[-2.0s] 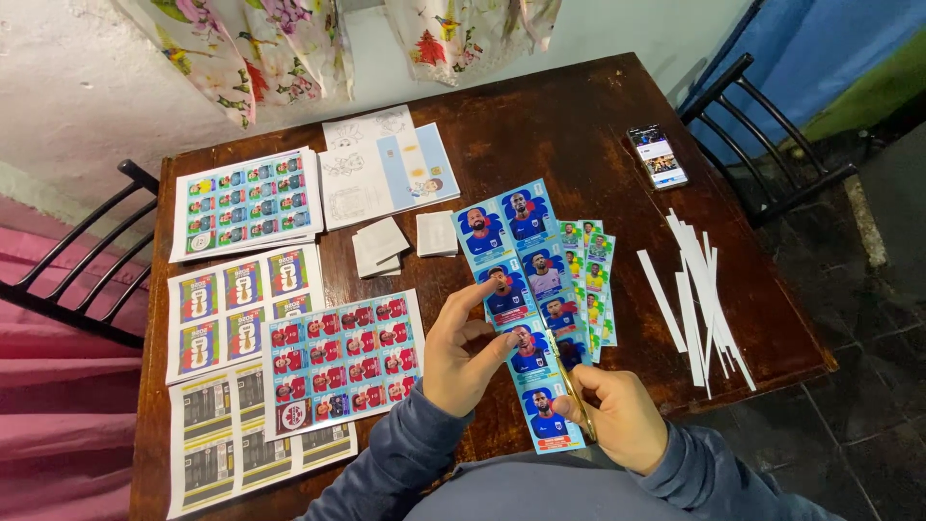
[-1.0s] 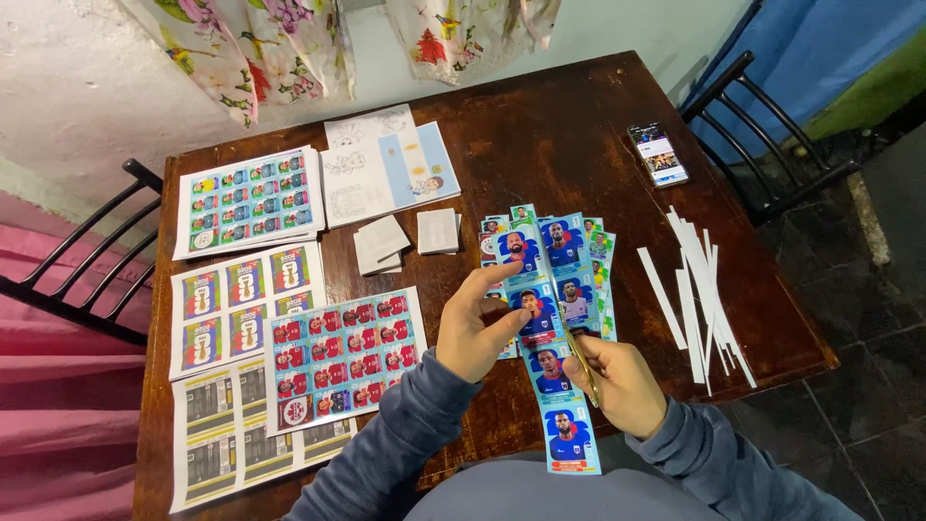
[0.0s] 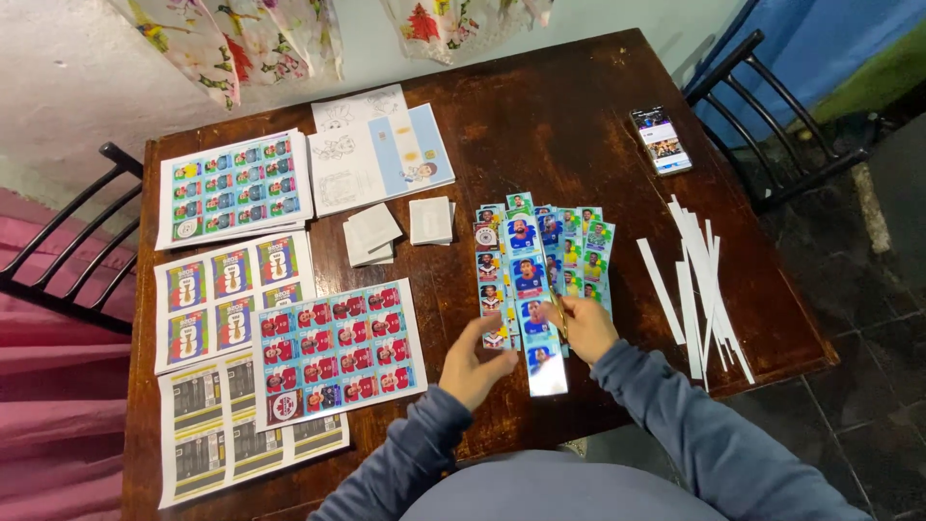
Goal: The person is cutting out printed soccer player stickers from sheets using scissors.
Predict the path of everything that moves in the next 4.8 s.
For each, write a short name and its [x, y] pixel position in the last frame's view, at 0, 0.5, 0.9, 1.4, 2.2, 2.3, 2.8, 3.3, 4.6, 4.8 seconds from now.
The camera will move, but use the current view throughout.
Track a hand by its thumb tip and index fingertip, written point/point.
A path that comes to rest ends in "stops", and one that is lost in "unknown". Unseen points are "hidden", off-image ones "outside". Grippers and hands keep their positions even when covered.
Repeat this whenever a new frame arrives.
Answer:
gold-handled scissors: [557, 305] [587, 286] [604, 339] [617, 375] [597, 369] [595, 367] [591, 268] [660, 269] [761, 358] [760, 361]
red Canada player sticker sheet: [339, 353] [339, 353] [339, 353] [348, 344] [339, 337] [343, 329] [432, 287] [532, 309] [620, 236] [618, 238]
left hand: [512, 356]/[498, 316] [418, 413]/[409, 384] [353, 404]/[342, 375] [310, 382]/[253, 367] [272, 375]/[261, 387] [271, 371]/[261, 379] [327, 337]/[327, 341] [420, 345]/[404, 317] [516, 316]/[512, 283] [514, 319]/[512, 285]
right hand: [543, 309]/[540, 317] [571, 287]/[579, 302] [597, 352]/[595, 359] [615, 401]/[618, 411] [594, 405]/[601, 414] [593, 404]/[600, 413] [571, 313]/[571, 302] [630, 302]/[631, 281] [799, 427]/[749, 410] [796, 426]/[747, 411]

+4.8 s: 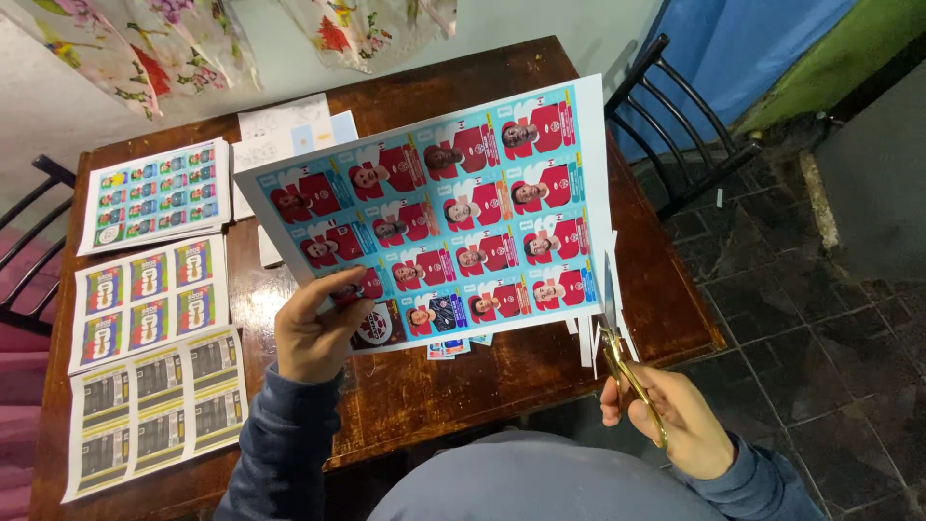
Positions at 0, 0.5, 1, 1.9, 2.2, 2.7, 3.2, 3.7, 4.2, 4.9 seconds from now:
gold-handled scissors: [612, 344] [613, 345] [614, 346] [613, 349] [613, 348] [611, 354] [616, 363] [621, 364] [620, 364] [622, 345]
red Canada player sticker sheet: [441, 224] [442, 222] [442, 219] [438, 218] [439, 218] [446, 243] [465, 265] [467, 262] [468, 260] [483, 297]
left hand: [368, 308]/[361, 275] [369, 307]/[360, 274] [369, 305]/[360, 273] [369, 305]/[360, 272] [370, 305]/[363, 272] [372, 318]/[367, 282] [388, 338]/[384, 304] [391, 337]/[388, 303] [395, 334]/[392, 301] [405, 344]/[406, 313]
right hand: [631, 406]/[607, 395] [629, 408]/[608, 399] [624, 413]/[613, 408] [611, 408]/[616, 413] [610, 409]/[618, 414] [635, 409]/[617, 417] [607, 401]/[606, 401] [610, 398]/[612, 407] [605, 397]/[613, 406] [609, 373]/[600, 350]

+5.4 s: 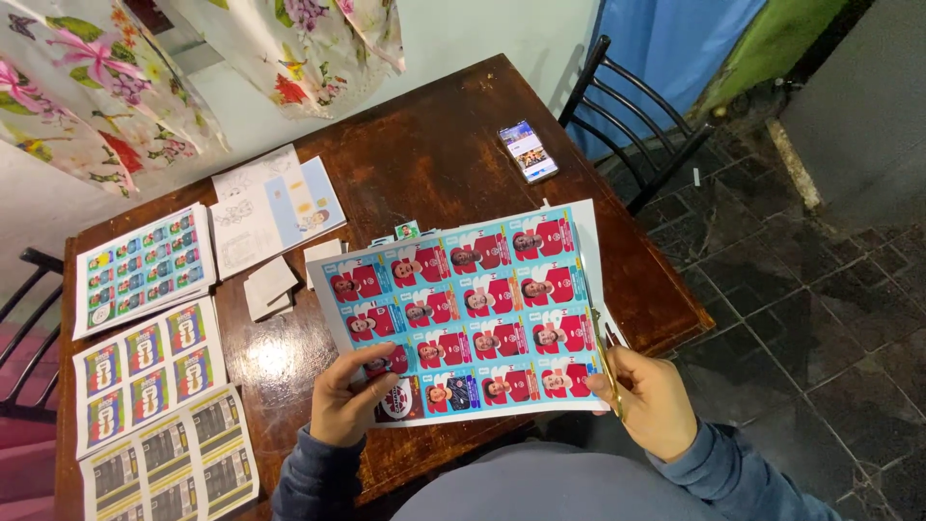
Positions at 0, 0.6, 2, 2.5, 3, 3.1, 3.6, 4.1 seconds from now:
gold-handled scissors: [603, 350] [602, 344] [604, 195] [598, 322] [586, 355] stops
red Canada player sticker sheet: [460, 321] [468, 328] [471, 250] [418, 220] [411, 210] [411, 212] stops
left hand: [394, 381]/[389, 350] [398, 382]/[396, 352] [367, 319]/[364, 301] [402, 327]/[388, 289] [401, 326]/[384, 287] [401, 328]/[384, 290] stops
right hand: [588, 377]/[593, 377] [588, 371]/[594, 375] [570, 259]/[582, 248] [598, 370]/[593, 365] [590, 422]/[592, 406] stops

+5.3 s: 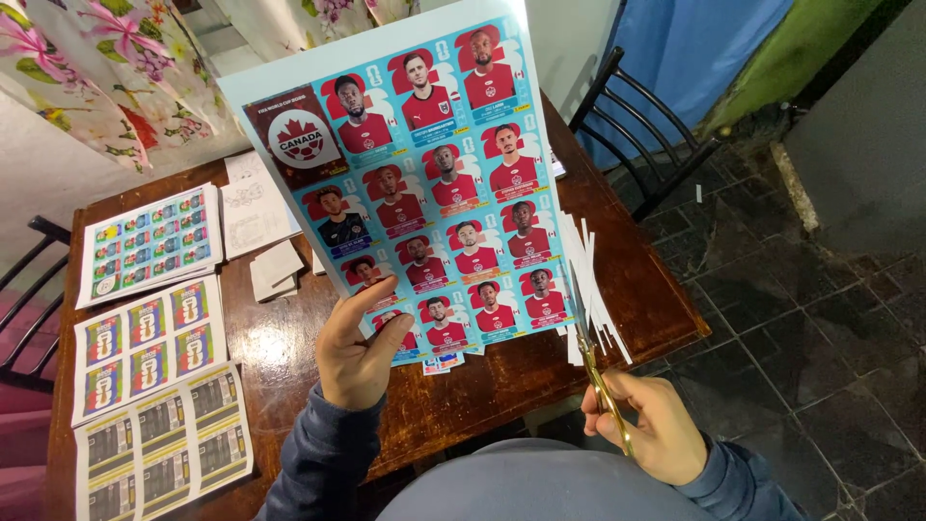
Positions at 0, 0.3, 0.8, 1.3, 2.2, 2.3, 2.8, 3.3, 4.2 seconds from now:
gold-handled scissors: [586, 352] [585, 351] [585, 351] [582, 359] [604, 362] [605, 363] [607, 365] [613, 357] [614, 361]
red Canada player sticker sheet: [425, 205] [421, 207] [418, 209] [432, 226] [468, 253] [470, 253] [472, 256] [497, 282] [495, 283]
left hand: [408, 321]/[392, 283] [406, 323]/[390, 285] [405, 324]/[389, 286] [406, 333]/[395, 294] [437, 354]/[428, 315] [438, 354]/[429, 315] [439, 354]/[430, 316] [451, 374]/[446, 335] [453, 379]/[448, 339]
right hand: [590, 420]/[592, 409] [586, 417]/[593, 411] [583, 414]/[592, 414] [603, 415]/[590, 412] [589, 399]/[593, 393] [589, 399]/[595, 395] [589, 399]/[599, 401] [605, 384]/[589, 362] [593, 384]/[596, 381]

